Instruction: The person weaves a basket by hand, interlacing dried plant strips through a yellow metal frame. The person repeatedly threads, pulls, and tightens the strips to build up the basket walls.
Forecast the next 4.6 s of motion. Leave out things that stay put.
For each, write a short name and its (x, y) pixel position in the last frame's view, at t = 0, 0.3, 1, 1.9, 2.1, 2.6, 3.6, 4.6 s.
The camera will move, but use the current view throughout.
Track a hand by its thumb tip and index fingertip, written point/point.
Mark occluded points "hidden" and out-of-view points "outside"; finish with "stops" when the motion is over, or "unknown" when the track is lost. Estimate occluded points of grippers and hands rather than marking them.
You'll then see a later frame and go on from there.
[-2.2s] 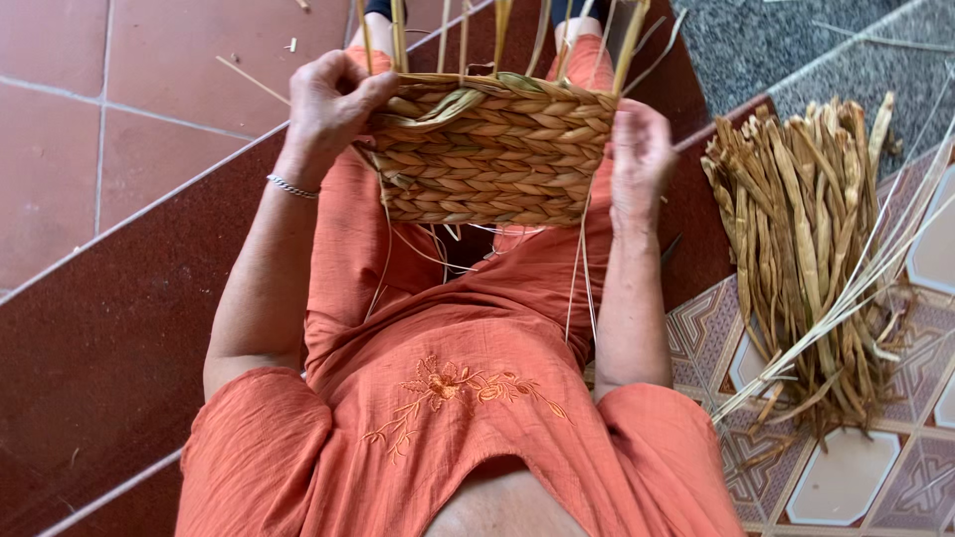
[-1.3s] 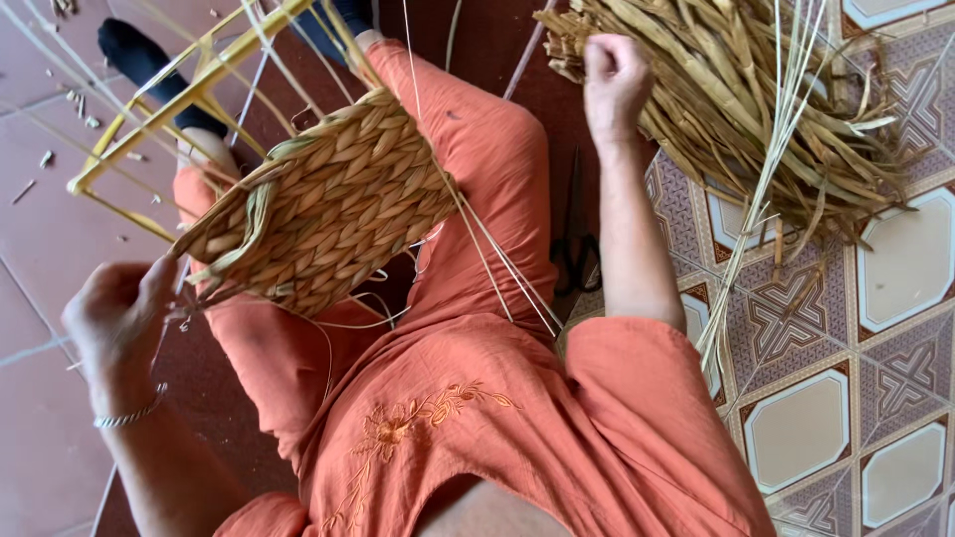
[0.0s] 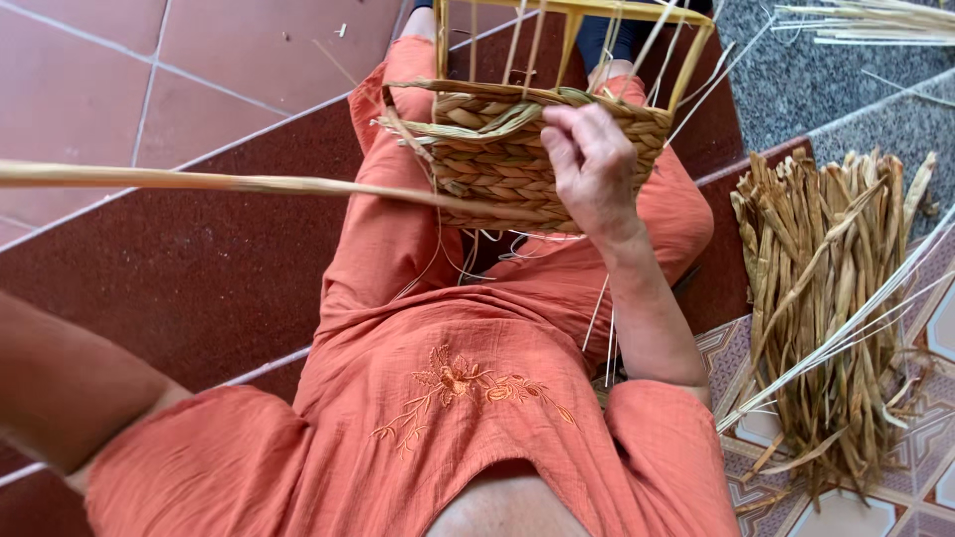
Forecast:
long pale dried plant strip: hidden (161, 77) (354, 84) (355, 100) (318, 106) (336, 117) (334, 156) (440, 32)
short brown dried plant strip: (463, 88) (465, 90) (439, 78) (462, 78) (480, 29) (464, 11) (477, 141) hidden
right hand: (544, 132)/(549, 117) (543, 85)/(546, 80) (539, 76)/(542, 73) (512, 105)/(502, 91) (519, 82)/(525, 79) (525, 89)/(518, 81) (510, 77)/(535, 47) (504, 91)/(496, 82)

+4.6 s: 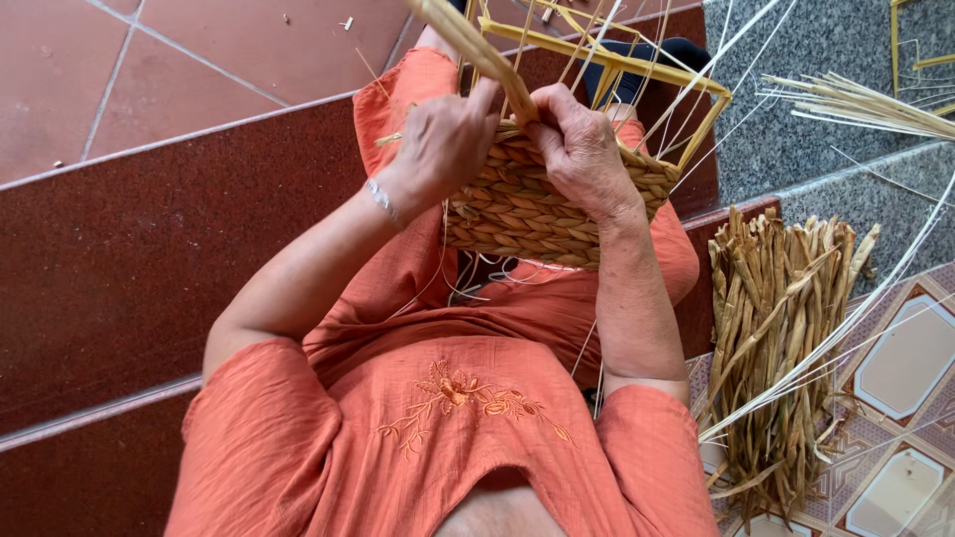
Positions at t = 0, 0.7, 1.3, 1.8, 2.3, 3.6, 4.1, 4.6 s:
woven basket on yellow metal frame: (567, 157) (577, 156) (579, 161) (578, 165) (582, 168) (533, 177) (538, 173) (557, 167)
long pale dried plant strip: (475, 48) (417, 55) (351, 93) (371, 90) (375, 103) (379, 139) (382, 142) (364, 136)
short brown dried plant strip: hidden hidden hidden hidden (489, 62) (501, 60) (496, 63) (456, 90)
left hand: (488, 109)/(487, 100) (463, 137)/(489, 134) (451, 112)/(444, 106) (479, 124)/(463, 110) (492, 83)/(499, 81) (507, 78)/(520, 71) (500, 75)/(509, 79) (445, 98)/(444, 92)
right hand: (529, 121)/(523, 110) (514, 112)/(515, 111) (519, 103)/(547, 77) (493, 138)/(489, 118) (514, 119)/(511, 113) (527, 131)/(523, 125) (522, 137)/(518, 133) (524, 123)/(522, 115)

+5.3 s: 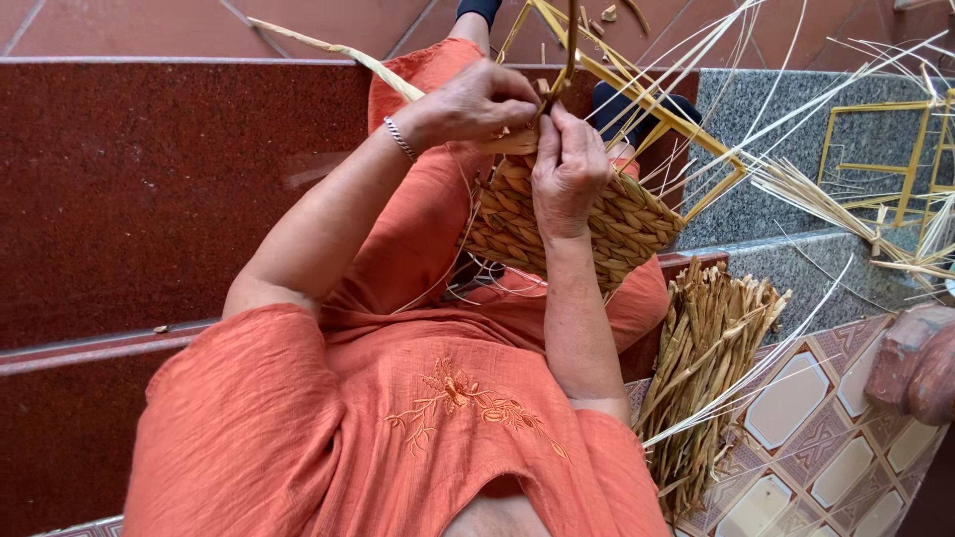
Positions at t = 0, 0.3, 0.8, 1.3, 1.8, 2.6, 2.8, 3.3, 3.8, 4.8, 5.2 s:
long pale dried plant strip: (385, 73) (397, 71) (399, 64) (398, 63) (398, 69) (458, 121) (398, 71) (389, 65) (396, 64) (512, 30) (428, 21)
short brown dried plant strip: (571, 37) (535, 63) (467, 63) (541, 86) (503, 66) (384, 53) (395, 53) (393, 126) (444, 145) (556, 75) (547, 72)
left hand: (530, 108)/(532, 109) (536, 112)/(553, 102) (505, 80)/(512, 72) (495, 68)/(495, 86) (472, 39)/(477, 53) (443, 25)/(490, 84) (520, 86)/(526, 44) (511, 99)/(494, 61) (507, 123)/(491, 99) (525, 110)/(525, 89) (516, 100)/(510, 104)
right hand: (546, 116)/(555, 109) (517, 117)/(542, 137) (557, 118)/(557, 101) (568, 117)/(577, 110) (562, 122)/(566, 112) (550, 149)/(524, 101) (530, 149)/(528, 117) (521, 128)/(514, 104) (551, 121)/(555, 110) (561, 118)/(563, 111) (563, 112)/(563, 108)

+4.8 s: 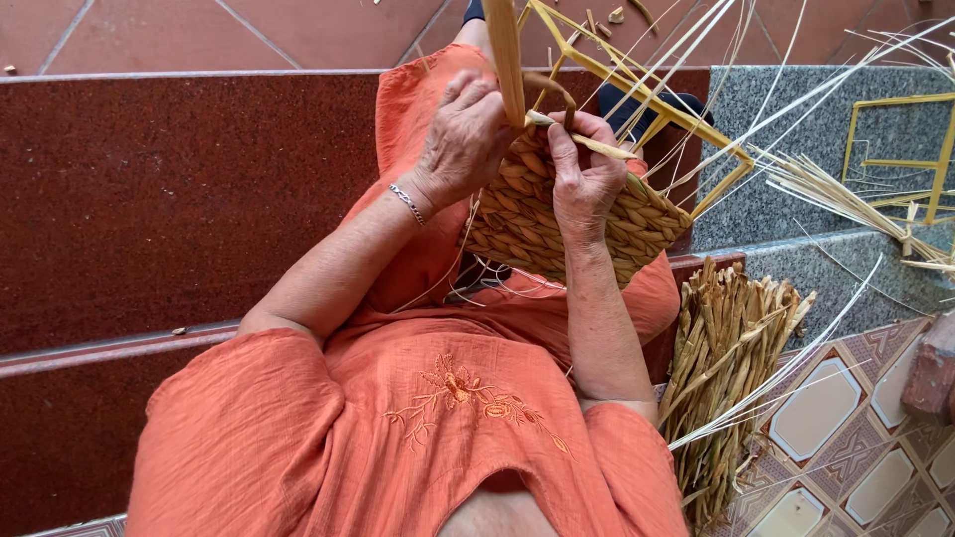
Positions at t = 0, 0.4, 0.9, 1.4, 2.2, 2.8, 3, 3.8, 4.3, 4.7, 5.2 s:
woven basket on yellow metal frame: (589, 172) (596, 173) (593, 173) (587, 177) (583, 179) (608, 193) (594, 191) (621, 196) (612, 196) (621, 196) (614, 189)
long pale dried plant strip: (503, 45) (422, 41) (508, 42) (528, 28) (673, 217) (586, 263) (601, 243) (651, 337) (606, 273) (611, 274) (599, 259)
short brown dried plant strip: (549, 85) (541, 82) (471, 116) (463, 99) (463, 112) (445, 81) (462, 70) (562, 55) (556, 71) (534, 98) (723, 137)
left hand: (521, 121)/(519, 100) (514, 111)/(510, 115) (534, 145)/(540, 120) (539, 112)/(543, 121) (528, 134)/(533, 123) (535, 140)/(555, 131) (547, 142)/(554, 131) (558, 133)/(568, 120) (570, 146)/(573, 132) (563, 142)/(563, 131) (560, 141)/(557, 132)
right hand: (556, 127)/(558, 119) (557, 121)/(556, 117) (565, 111)/(567, 104) (560, 119)/(553, 94) (628, 231)/(634, 231) (605, 318)/(614, 325) (633, 216)/(635, 203) (567, 155)/(576, 149) (580, 149)/(586, 121) (591, 152)/(601, 147) (612, 154)/(630, 142)

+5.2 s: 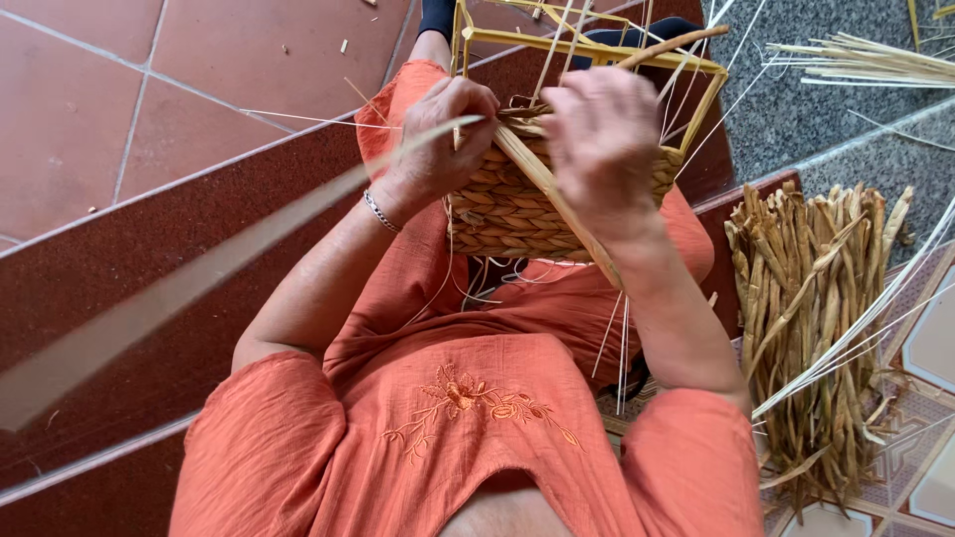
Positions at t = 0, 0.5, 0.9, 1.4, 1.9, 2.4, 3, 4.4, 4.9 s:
woven basket on yellow metal frame: (564, 146) (559, 158) (534, 139) (539, 154) (586, 154) (580, 151) (553, 149) (552, 146) (548, 154)
long pale dried plant strip: (575, 221) (599, 256) (560, 236) (573, 253) (606, 261) (589, 245) (695, 161) (680, 175) (620, 161)
long tan dried plant strip: hidden hidden hidden hidden (671, 197) (662, 190) hidden (604, 130) (738, 149)
left hand: (494, 119)/(484, 112) (480, 96)/(479, 78) (445, 80)/(453, 62) (456, 109)/(454, 96) (495, 125)/(487, 120) (495, 92)/(495, 69) (504, 100)/(523, 89) (516, 77)/outside (511, 130)/(537, 105)
right hand: (547, 112)/(561, 94) (495, 124)/(535, 129) (737, 184)/(723, 196) (832, 201)/(836, 203) (528, 108)/(548, 121) (510, 112)/(532, 116) (576, 123)/(598, 113) (546, 166)/(587, 143) (589, 109)/(593, 103)

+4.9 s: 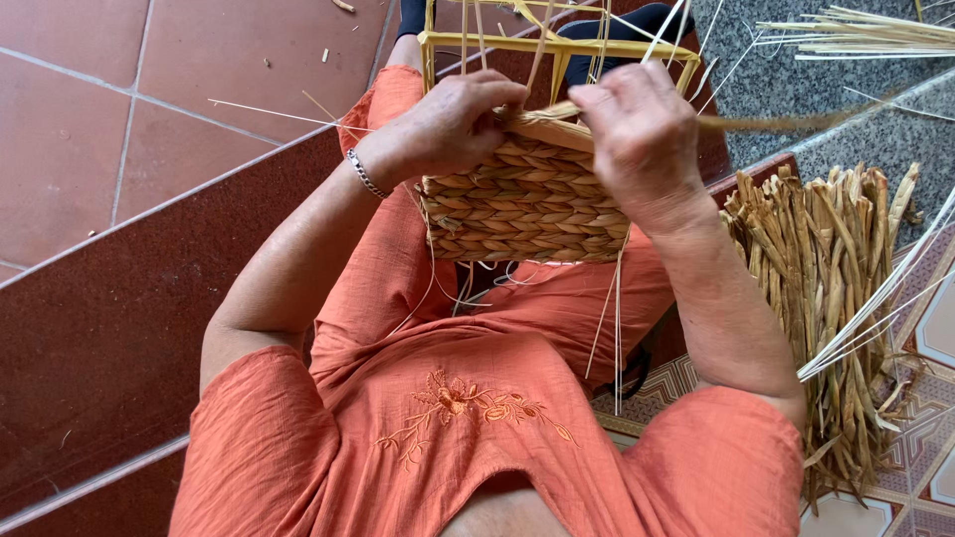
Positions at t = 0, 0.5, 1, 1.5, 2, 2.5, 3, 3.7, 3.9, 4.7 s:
long pale dried plant strip: (612, 149) (621, 205) (566, 178) (605, 184) (681, 131) (663, 46) (675, 28) (676, 33) (681, 45) (434, 15)
long tan dried plant strip: (731, 124) (749, 133) (705, 96) (630, 132) (643, 143) (656, 153) (654, 157) (685, 165) (677, 162) (624, 140)
left hand: (500, 129)/(523, 101) (508, 96)/(515, 81) (516, 128)/(505, 104) (520, 94)/(531, 60) (541, 116)/(531, 105) (536, 102)/(519, 104) (555, 88)/(542, 80) (533, 133)/(525, 124) (533, 128)/(520, 120) (427, 90)/(424, 100)
right hand: (572, 99)/(576, 93) (583, 118)/(584, 103) (517, 101)/(557, 99) (555, 164)/(588, 143) (592, 118)/(611, 115) (546, 107)/(550, 116) (627, 62)/(627, 29) (559, 73)/(552, 75) (569, 68)/(559, 60) (611, 63)/(602, 75)

